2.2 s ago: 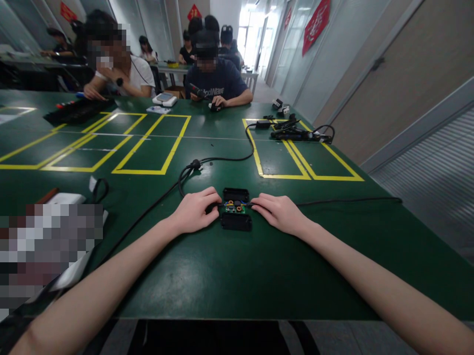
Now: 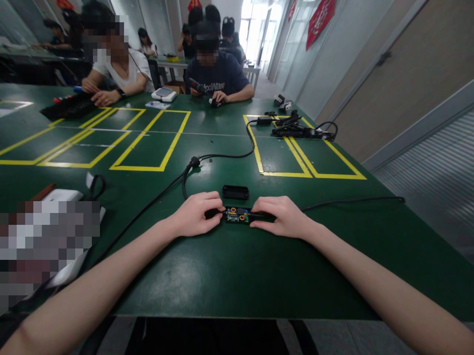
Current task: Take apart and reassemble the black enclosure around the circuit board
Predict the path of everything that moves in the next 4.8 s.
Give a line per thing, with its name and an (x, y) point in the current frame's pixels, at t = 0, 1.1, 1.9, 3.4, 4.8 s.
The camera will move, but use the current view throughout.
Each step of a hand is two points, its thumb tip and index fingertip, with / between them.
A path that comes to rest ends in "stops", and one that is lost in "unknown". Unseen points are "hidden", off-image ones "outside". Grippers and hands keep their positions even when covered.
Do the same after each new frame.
black enclosure top half: (236, 192) (236, 192) (236, 192) (239, 198) (237, 210)
left hand: (218, 216)/(219, 219) (221, 213)/(219, 218) (221, 210)/(226, 205) (222, 210)/(228, 208) (224, 223)/(224, 212)
right hand: (248, 226)/(251, 220) (256, 217)/(251, 221) (254, 217)/(249, 221) (246, 208)/(242, 196) (245, 210)/(239, 204)

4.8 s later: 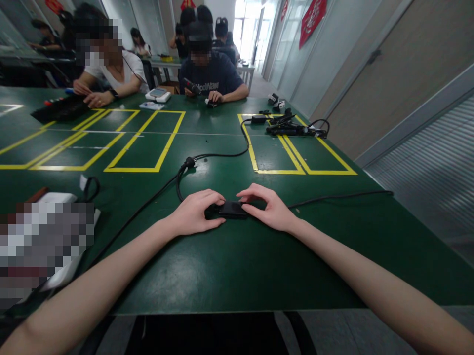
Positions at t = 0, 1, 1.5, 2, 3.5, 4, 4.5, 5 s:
left hand: (220, 222)/(220, 211) (229, 224)/(221, 220) (231, 226)/(223, 219) (230, 224)/(224, 217) (232, 225)/(228, 210) (219, 217)/(227, 210) (232, 220)/(231, 206) (236, 226)/(232, 213)
right hand: (240, 208)/(234, 203) (234, 223)/(231, 216) (234, 225)/(232, 215) (234, 224)/(233, 216) (238, 213)/(233, 210) (235, 214)/(234, 208) (236, 223)/(237, 214) (236, 225)/(235, 215)

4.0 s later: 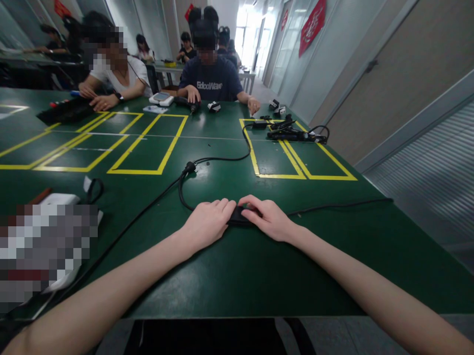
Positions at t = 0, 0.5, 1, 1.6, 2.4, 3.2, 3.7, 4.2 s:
black enclosure bottom half: (240, 223) (242, 220) (240, 223) (252, 215) (318, 172) hidden hidden (325, 178)
black enclosure top half: (240, 215) (242, 213) (241, 217) (254, 209) (319, 167) hidden hidden (330, 169)
left hand: (221, 220)/(229, 213) (234, 224)/(232, 209) (238, 229)/(233, 216) (236, 223)/(245, 208) (235, 230)/(240, 213) (235, 233)/(238, 221) (234, 232)/(236, 223) (235, 232)/(235, 224)
right hand: (237, 217)/(236, 211) (237, 226)/(238, 217) (237, 229)/(237, 219) (252, 217)/(255, 212) (313, 171)/(324, 173) unknown

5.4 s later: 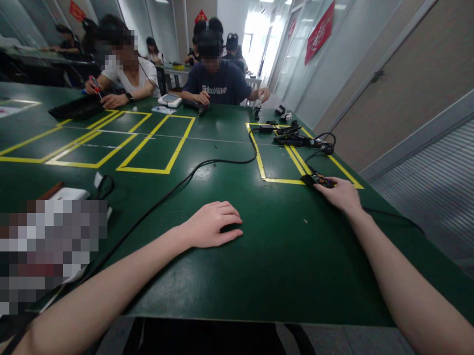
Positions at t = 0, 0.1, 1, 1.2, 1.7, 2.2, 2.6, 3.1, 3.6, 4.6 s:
green circuit board with attached black cable: (310, 182) (308, 182) (247, 225) (247, 223) (245, 222) (241, 216) (240, 213) (240, 215) (240, 212) (238, 211)
black enclosure bottom half: (299, 183) (297, 183) (250, 251) (250, 251) (250, 251) (247, 238) (246, 233) (246, 233) (245, 232) (240, 227)
black enclosure top half: (315, 183) (314, 184) (239, 210) (238, 205) (238, 204) (235, 202) (239, 198) stops
left hand: (240, 235)/(239, 229) (240, 235)/(239, 229) (241, 245)/(236, 214) (239, 240)/(234, 208) (230, 223)/(233, 216) (228, 217)/(227, 214) (226, 214)/(224, 213) (226, 215)/(224, 215) (224, 214)/(223, 214) (223, 212)/(222, 211)

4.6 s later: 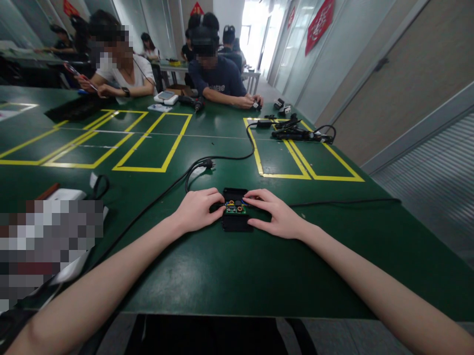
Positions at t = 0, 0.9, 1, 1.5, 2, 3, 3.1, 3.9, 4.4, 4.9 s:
green circuit board with attached black cable: (236, 208) (238, 215) stops
left hand: (221, 209)/(219, 208) (220, 213)/(220, 213) (221, 218)/(219, 218) (221, 216)/(221, 217) (221, 217)/(222, 218) (217, 217)/(222, 218) (218, 217)/(221, 218) (220, 215)/(218, 222) stops
right hand: (244, 223)/(237, 204) (252, 214)/(257, 218) (252, 218)/(253, 220) (252, 216)/(245, 214) (252, 217)/(247, 216) (251, 218)/(249, 218) (251, 220)/(248, 218) (250, 220)/(246, 220) stops

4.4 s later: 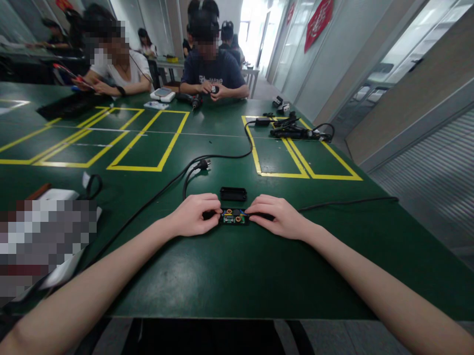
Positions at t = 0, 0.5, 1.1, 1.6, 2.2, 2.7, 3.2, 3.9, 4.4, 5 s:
black enclosure top half: (233, 194) (233, 194) (233, 194) (236, 195) (237, 202) (237, 204) (238, 201) (239, 205) (237, 214) (239, 211)
left hand: (216, 217)/(215, 223) (217, 216)/(214, 223) (224, 232)/(219, 222) (226, 229)/(230, 203) (227, 228)/(229, 214) (227, 228)/(226, 214) (226, 226)/(225, 214) (226, 228)/(225, 216) (226, 226)/(228, 213) (228, 219)/(231, 211)
right hand: (248, 220)/(243, 219) (248, 219)/(243, 220) (250, 219)/(241, 217) (251, 210)/(238, 204) (247, 209)/(236, 200) (244, 210)/(241, 204) (246, 207)/(240, 198) (255, 198)/(241, 204) (253, 199)/(244, 209) (244, 224)/(240, 213)

